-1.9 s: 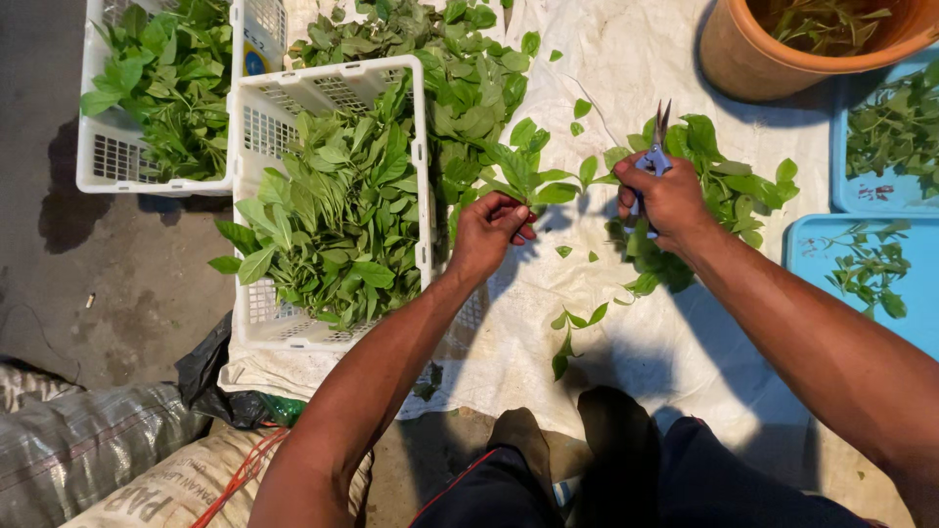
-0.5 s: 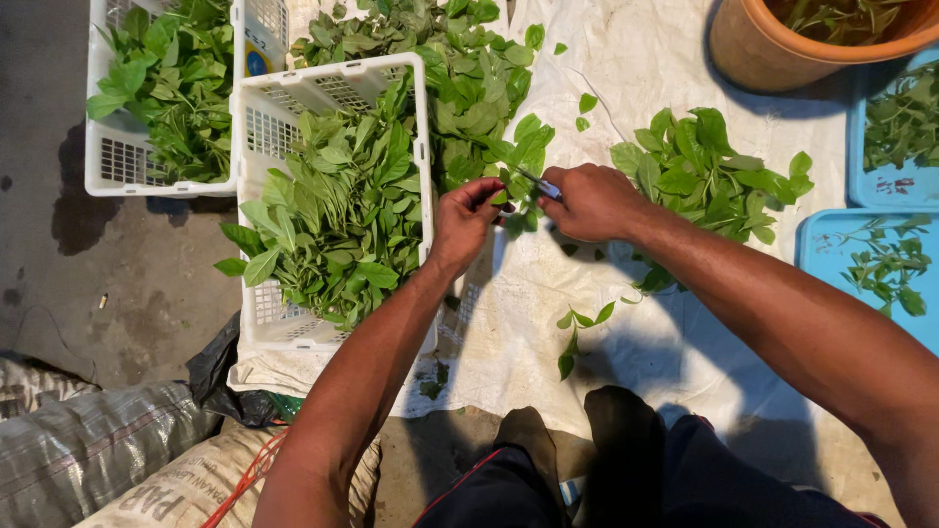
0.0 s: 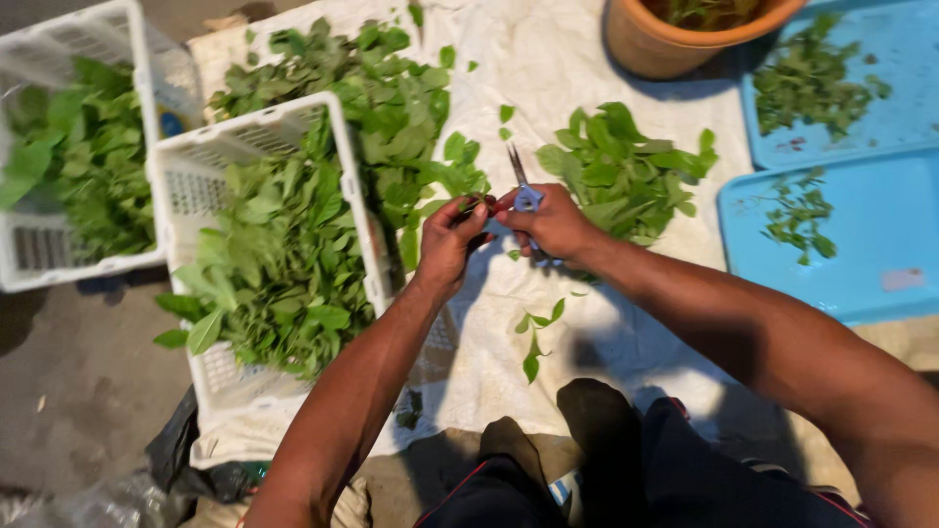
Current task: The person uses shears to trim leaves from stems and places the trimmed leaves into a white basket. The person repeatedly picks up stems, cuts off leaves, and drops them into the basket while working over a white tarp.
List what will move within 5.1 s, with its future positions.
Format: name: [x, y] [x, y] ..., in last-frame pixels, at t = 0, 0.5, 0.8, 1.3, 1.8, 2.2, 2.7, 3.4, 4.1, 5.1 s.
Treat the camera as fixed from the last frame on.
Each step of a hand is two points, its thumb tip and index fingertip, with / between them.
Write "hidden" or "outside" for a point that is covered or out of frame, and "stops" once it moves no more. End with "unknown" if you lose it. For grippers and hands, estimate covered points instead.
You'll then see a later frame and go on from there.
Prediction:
blue-handled shears: [525, 198] [699, 187] [728, 175] [669, 182] [675, 189] [662, 164] [557, 191] [508, 214] [479, 205] [489, 208]
leafy green sprig: [477, 202] [686, 173] [699, 171] hidden hidden hidden hidden hidden hidden hidden
leafy green sprig: hidden hidden hidden hidden [659, 183] [609, 191] [498, 227] [451, 192] [446, 199] [448, 208]
left hand: [479, 209]/[485, 201] [555, 232]/[559, 217] [541, 227]/[542, 217] [520, 233]/[521, 228] [541, 254]/[540, 248] [524, 250]/[526, 244] [511, 226]/[514, 202] [452, 210]/[452, 204] [438, 226]/[434, 217] [439, 242]/[442, 233]
right hand: [492, 214]/[492, 212] [661, 177]/[662, 178] [688, 169]/[686, 160] [647, 204]/[657, 191] [664, 214]/[675, 207] [635, 187]/[632, 196] [537, 205]/[530, 208] [503, 235]/[499, 226] [482, 225]/[490, 218] [500, 225]/[496, 213]

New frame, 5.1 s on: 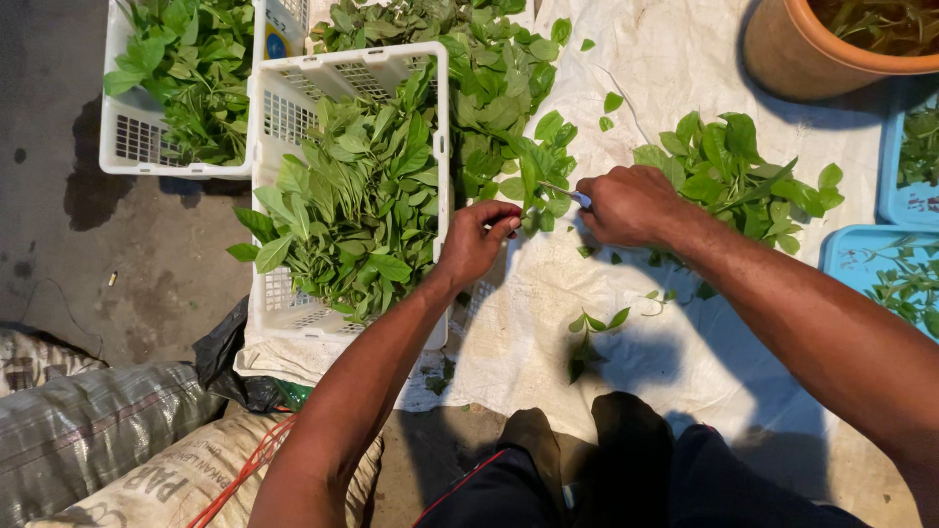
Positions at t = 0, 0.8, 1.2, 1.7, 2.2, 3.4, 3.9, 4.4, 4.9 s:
blue-handled shears: [580, 199] [588, 215] [662, 214] [921, 183] [721, 177] [574, 212] [590, 191] stops
leafy green sprig: [534, 191] [539, 199] [609, 192] [847, 195] hidden hidden hidden hidden hidden
leafy green sprig: hidden hidden hidden hidden [668, 171] [548, 194] [542, 182] stops
left hand: [516, 223]/[521, 214] [529, 228]/[538, 223] [612, 217]/[614, 215] [589, 184]/[591, 170] [633, 203]/[622, 190] [533, 196]/[525, 173] [534, 192]/[521, 162] [539, 191]/[524, 162] [526, 191]/[514, 155]
right hand: [587, 220]/[584, 207] [589, 238]/[585, 223] [620, 211]/[619, 213] [888, 154]/[881, 152] [685, 182]/[683, 174] [566, 244]/[580, 232] [591, 226]/[584, 200] [602, 220]/[599, 197] [598, 226]/[589, 201]

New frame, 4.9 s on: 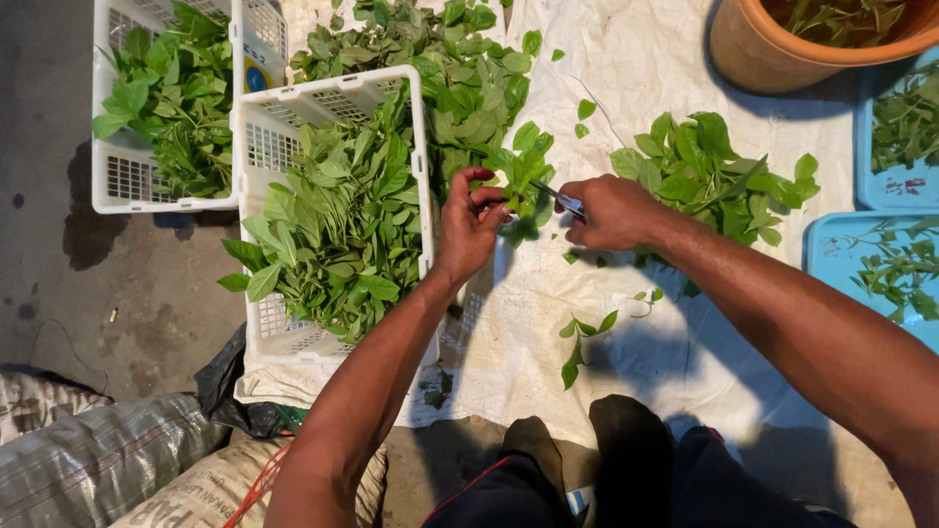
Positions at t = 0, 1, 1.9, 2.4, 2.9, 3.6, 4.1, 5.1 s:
blue-handled shears: [568, 204] [807, 189] [665, 275] [571, 242] [569, 246] [705, 264] outside [612, 310]
leafy green sprig: [519, 191] [766, 182] hidden hidden hidden hidden hidden hidden
small green shoot: hidden hidden [593, 268] [535, 251] [524, 238] [650, 278] hidden hidden
slender stem with pointed leaves: [578, 339] [578, 339] [578, 339] [578, 339] [578, 339] [578, 339] [578, 339] [542, 305]
left hand: [502, 207]/[488, 173] [622, 282]/[621, 271] [584, 272]/[580, 263] [527, 263]/[522, 254] [518, 238]/[510, 230] [631, 297]/[628, 284] [560, 350]/[559, 347] [522, 319]/[521, 322]
right hand: [574, 236]/[565, 212] [754, 190]/[766, 197] [678, 295]/[670, 277] [588, 245]/[583, 236] [572, 265]/[568, 248] [663, 277]/[670, 271] outside [599, 336]/[601, 316]

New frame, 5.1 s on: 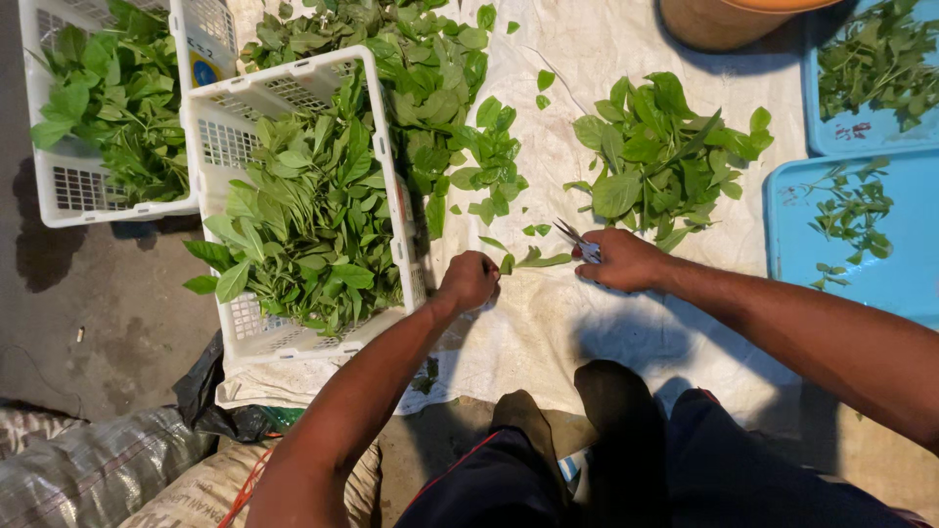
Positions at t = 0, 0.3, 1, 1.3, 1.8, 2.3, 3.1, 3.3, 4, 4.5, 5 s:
blue-handled shears: [585, 249] [576, 227] [527, 198] [532, 180] [535, 173] [527, 171] [538, 179] [543, 181] [531, 149] [542, 159] [512, 188]
slender stem with pointed leaves: [521, 260] [494, 191] [493, 174] [481, 169] [485, 173] [483, 177] [488, 186] [486, 185] [491, 183] [476, 187] [482, 189]
left hand: [502, 269]/[501, 273] [480, 217]/[482, 210] [470, 197]/[468, 188] [466, 199]/[469, 195] [472, 201]/[476, 198] [473, 201]/[474, 199] [476, 210]/[482, 203] [475, 209]/[479, 204] [479, 212]/[480, 206] [467, 205]/[473, 206] [468, 206]/[474, 202]
right hand: [575, 274]/[576, 257] [567, 251]/[566, 235] [518, 226]/[525, 209] [532, 207]/[535, 198] [542, 189]/[544, 174] [543, 172]/[548, 165] [551, 201]/[525, 182] [557, 200]/[532, 183] [516, 192]/[506, 169] [533, 189]/[535, 149] [520, 216]/[525, 207]

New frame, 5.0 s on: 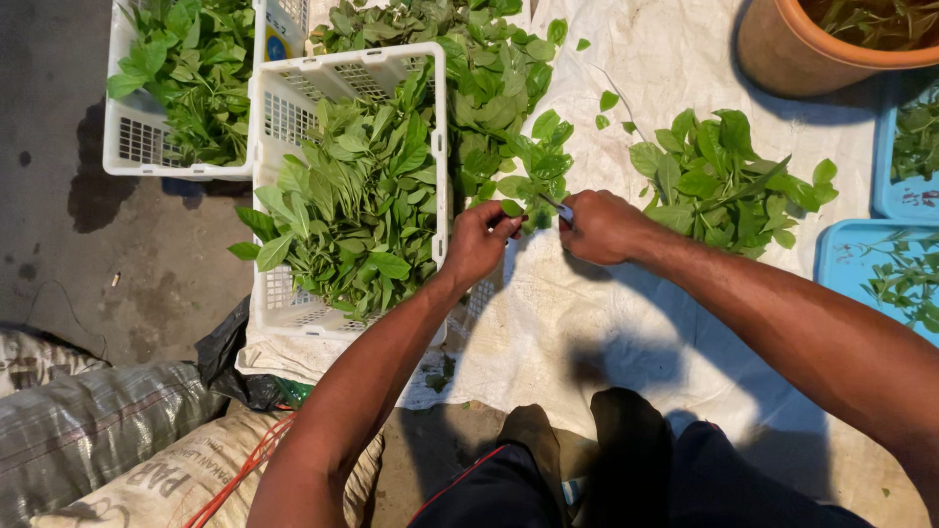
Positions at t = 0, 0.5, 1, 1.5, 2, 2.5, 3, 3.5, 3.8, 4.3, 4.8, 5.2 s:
blue-handled shears: [563, 211] [572, 218] [601, 206] [877, 102] [734, 189] [683, 190] [620, 177] [563, 223] [562, 201] [562, 195] [561, 206] [571, 226]
slender stem with pointed leaves: [531, 207] [544, 213] [545, 207] [817, 56] hidden hidden hidden hidden hidden hidden hidden hidden
leafy green sprig: hidden hidden hidden hidden [683, 217] [634, 253] [590, 251] [509, 190] [499, 181] [507, 195] [521, 203] [517, 201]
left hand: [516, 221]/[522, 218] [529, 232]/[536, 227] [536, 229]/[541, 227] [586, 247]/[591, 243] [587, 240]/[593, 224] [597, 255]/[630, 236] [572, 255]/[581, 247] [507, 208]/[504, 196] [498, 209]/[501, 197] [497, 226]/[505, 210] [514, 239]/[522, 237] [496, 211]/[497, 199]
right hand: [567, 240]/[573, 231] [579, 233]/[580, 218] [566, 229]/[565, 211] [806, 89]/[821, 76] [723, 211]/[717, 194] [672, 226]/[659, 214] [609, 210]/[601, 190] [558, 253]/[560, 232] [563, 230]/[565, 221] [570, 222]/[568, 208] [585, 219]/[570, 209] [564, 254]/[567, 239]

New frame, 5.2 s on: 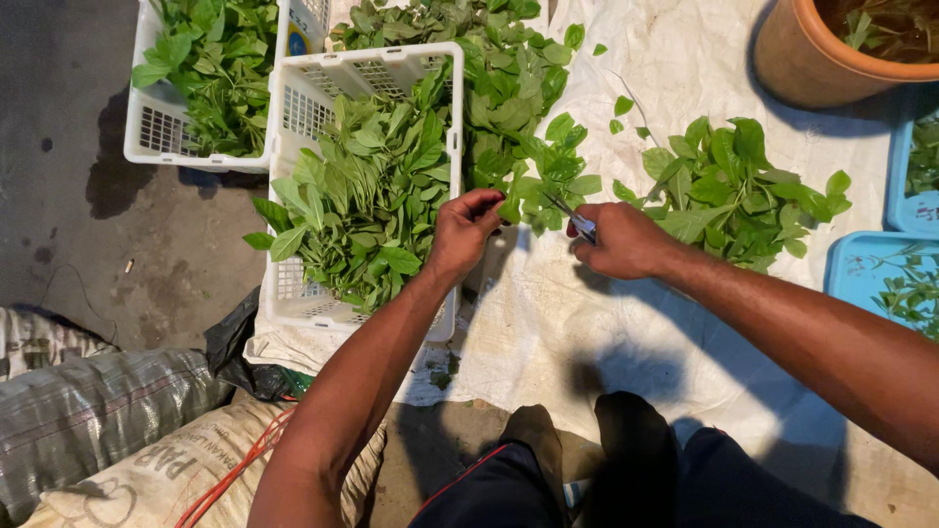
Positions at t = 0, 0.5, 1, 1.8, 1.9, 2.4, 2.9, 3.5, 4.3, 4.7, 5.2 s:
blue-handled shears: [581, 224] [570, 226] [581, 238] [578, 205] [583, 188] [870, 94] [634, 185] [625, 200] [594, 213] [593, 229] [578, 226]
leafy green sprig: [528, 198] [523, 202] [519, 194] [495, 169] [524, 182] [832, 35] hidden hidden hidden hidden hidden
leafy green sprig: hidden hidden hidden hidden hidden hidden hidden [563, 201] [535, 182] [535, 175] [542, 178]
left hand: [508, 207]/[509, 195] [505, 203]/[505, 192] [502, 201]/[501, 191] [494, 199]/[495, 187] [512, 204]/[515, 191] [586, 236]/[590, 220] [564, 250]/[561, 240] [565, 217]/[570, 210] [526, 204]/[519, 192] [528, 201]/[522, 189] [534, 206]/[528, 196]
right hand: [574, 251]/[577, 237] [562, 247]/[555, 228] [579, 245]/[586, 240] [549, 223]/[545, 207] [550, 197]/[549, 200] [830, 66]/[819, 67] [647, 189]/[639, 185] [627, 207]/[612, 191] [587, 233]/[591, 221] [580, 244]/[591, 233] [566, 236]/[573, 223]

